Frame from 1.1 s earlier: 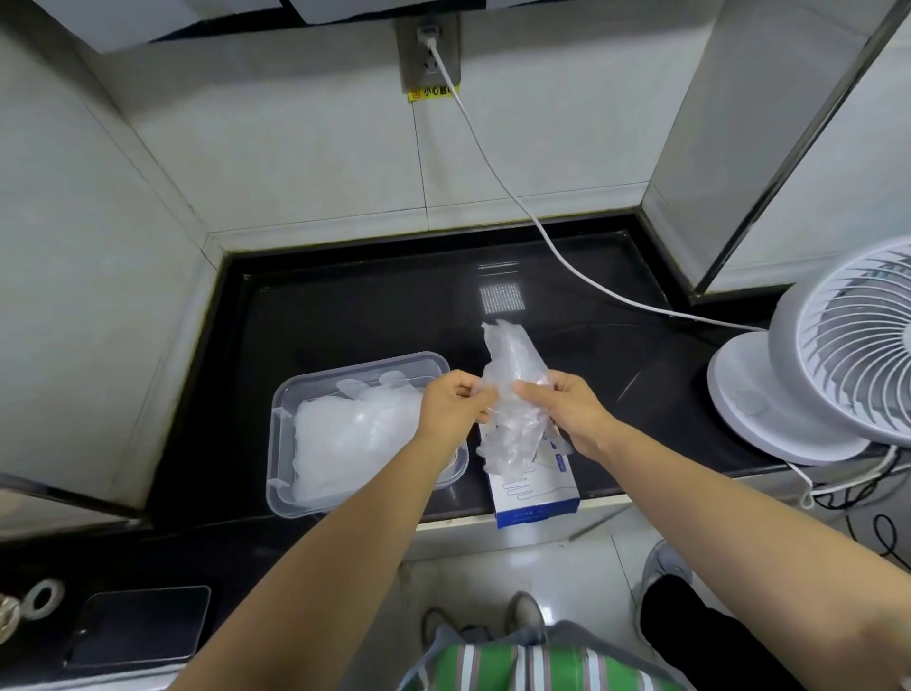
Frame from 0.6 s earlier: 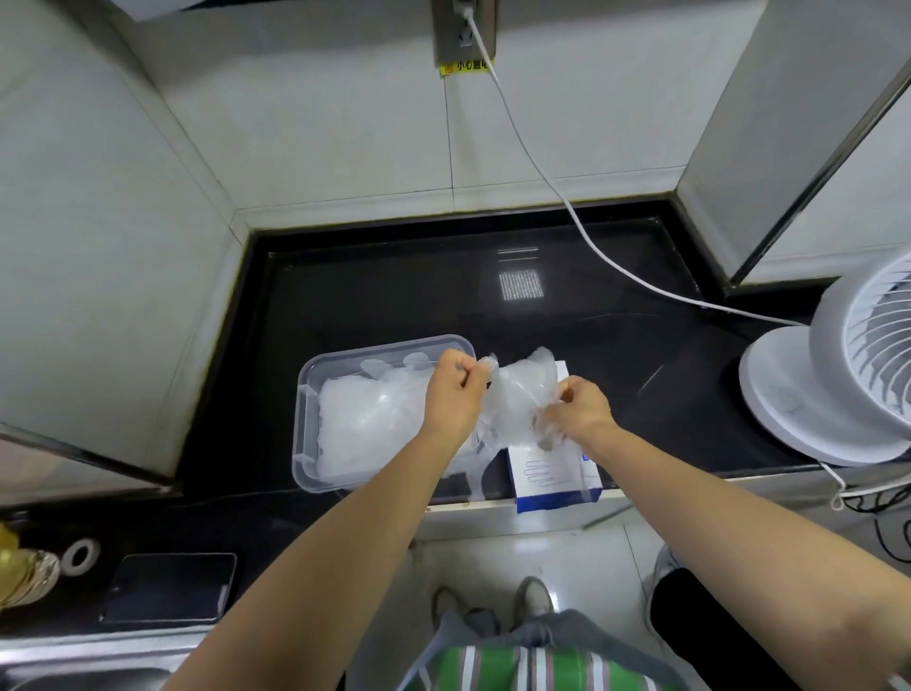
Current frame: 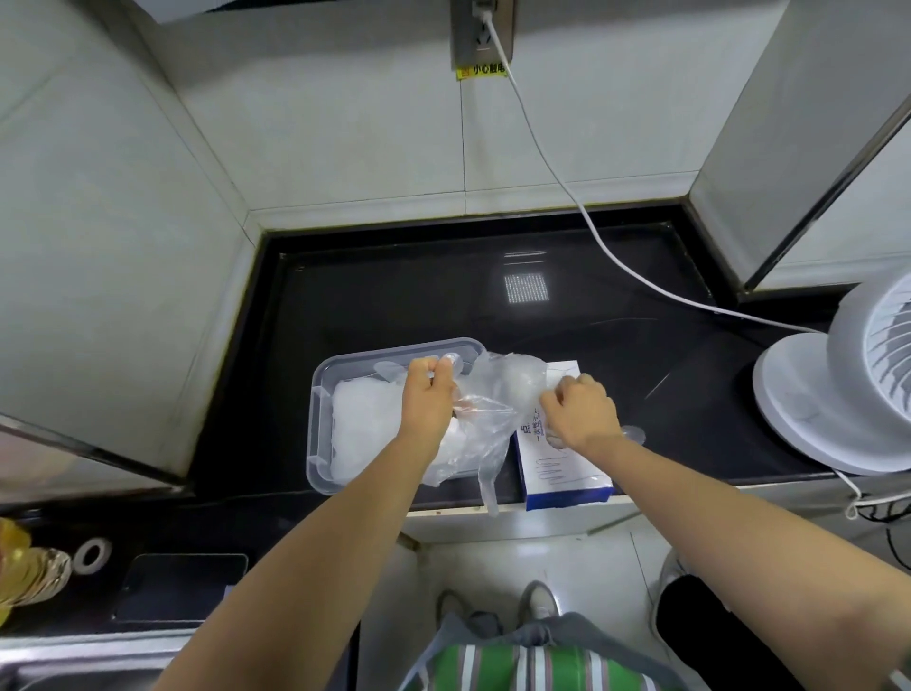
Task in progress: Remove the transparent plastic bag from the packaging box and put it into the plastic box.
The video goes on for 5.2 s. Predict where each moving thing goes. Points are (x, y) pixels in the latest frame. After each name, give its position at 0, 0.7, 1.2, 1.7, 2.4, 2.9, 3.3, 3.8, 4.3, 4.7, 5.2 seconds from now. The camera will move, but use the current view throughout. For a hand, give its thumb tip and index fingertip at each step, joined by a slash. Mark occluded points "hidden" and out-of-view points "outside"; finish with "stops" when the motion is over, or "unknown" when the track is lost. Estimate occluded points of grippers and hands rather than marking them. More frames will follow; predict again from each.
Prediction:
transparent plastic glove: (487, 410) (447, 420) (437, 388) (424, 371) (409, 353) (413, 379) (418, 380) (413, 383) (420, 409) (423, 420) (423, 424)
left hand: (443, 358)/(443, 360) (393, 342)/(404, 350) (421, 373)/(425, 383) (355, 356)/(356, 363) (368, 330)/(383, 320) (412, 365)/(411, 372) (354, 351)/(366, 380) (373, 347)/(372, 339) (406, 368)/(405, 355) (436, 441)/(413, 393) (423, 468)/(406, 392)
right hand: (552, 394)/(561, 411) (462, 349)/(465, 375) (435, 365)/(453, 361) (465, 338)/(489, 342) (445, 332)/(444, 332) (454, 352)/(453, 356) (466, 344)/(460, 351) (435, 334)/(420, 336) (449, 375)/(447, 373) (435, 367)/(422, 351) (452, 433)/(447, 386)

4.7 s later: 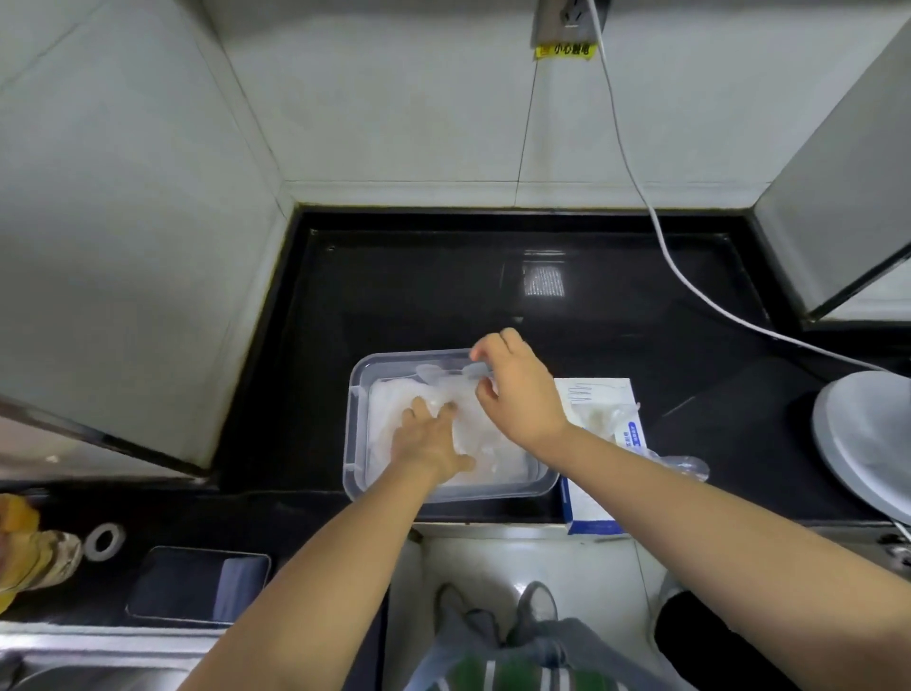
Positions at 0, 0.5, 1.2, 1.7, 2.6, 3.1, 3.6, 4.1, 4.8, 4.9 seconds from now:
transparent plastic glove: (626, 436) (626, 436) (626, 436) (624, 438) (566, 387) (481, 388) (459, 405) (457, 419) stops
left hand: (476, 453)/(452, 397) (460, 480)/(444, 395) (463, 426)/(444, 397) (515, 398)/(501, 399) (530, 354)/(542, 360) (447, 339)/(452, 351) (417, 373)/(407, 375) (443, 408)/(423, 385) (429, 451)/(423, 393) (440, 467)/(427, 396)
right hand: (488, 378)/(476, 359) (491, 444)/(486, 392) (472, 394)/(476, 396) (611, 408)/(619, 412) (581, 313)/(558, 313) (506, 330)/(500, 340) (509, 366)/(501, 374) (474, 416)/(464, 382) (491, 472)/(476, 395) (485, 468)/(471, 391)

